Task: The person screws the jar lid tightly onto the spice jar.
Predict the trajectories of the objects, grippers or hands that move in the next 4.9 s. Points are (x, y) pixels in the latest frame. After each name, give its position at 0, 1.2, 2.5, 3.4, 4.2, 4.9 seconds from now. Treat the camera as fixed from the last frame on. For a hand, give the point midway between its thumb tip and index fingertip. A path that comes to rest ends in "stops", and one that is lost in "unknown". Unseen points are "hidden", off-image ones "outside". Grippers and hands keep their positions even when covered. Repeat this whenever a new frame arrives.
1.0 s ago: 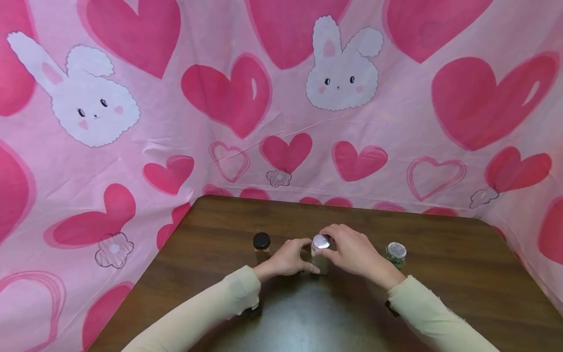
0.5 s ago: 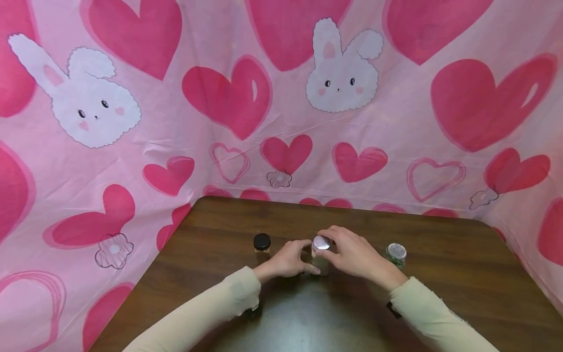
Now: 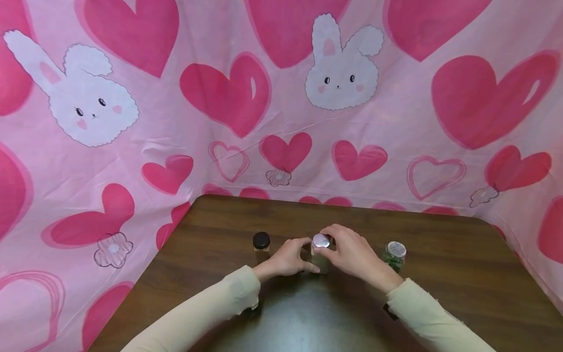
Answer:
left hand: (320, 262) (320, 264) (320, 263) (307, 266) (329, 284) (350, 285)
right hand: (317, 248) (318, 249) (326, 249) (337, 257) (345, 268) (355, 276)

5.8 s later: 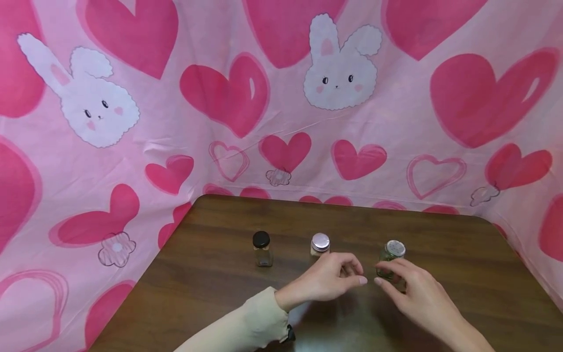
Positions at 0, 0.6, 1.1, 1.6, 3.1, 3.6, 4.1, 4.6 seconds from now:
black lid with white liner: hidden (407, 303) (407, 303) (407, 303) (407, 302) (407, 302) (411, 290) (414, 289)
left hand: (365, 282) (375, 280) (382, 272) (386, 265) (391, 264) stops
right hand: (376, 277) (393, 280) (409, 287) (413, 297) (406, 307) (406, 307) (410, 295) (413, 295)

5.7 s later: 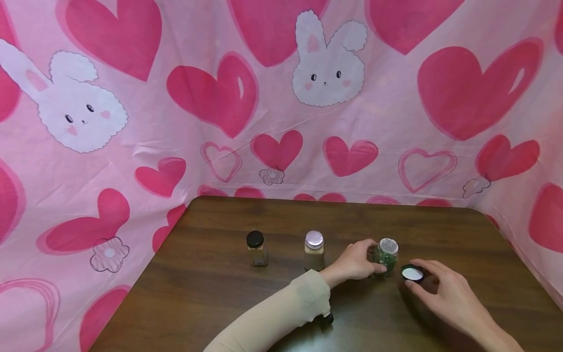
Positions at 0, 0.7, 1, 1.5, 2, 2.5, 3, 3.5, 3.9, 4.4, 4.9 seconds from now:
black lid with white liner: (413, 274) (414, 266) (416, 264) (419, 258) (411, 249) (399, 244) (392, 243) stops
right hand: (411, 278) (415, 270) (417, 268) (416, 257) (410, 253) (397, 248) (390, 248) (385, 248) (384, 249) (389, 245) (391, 248)

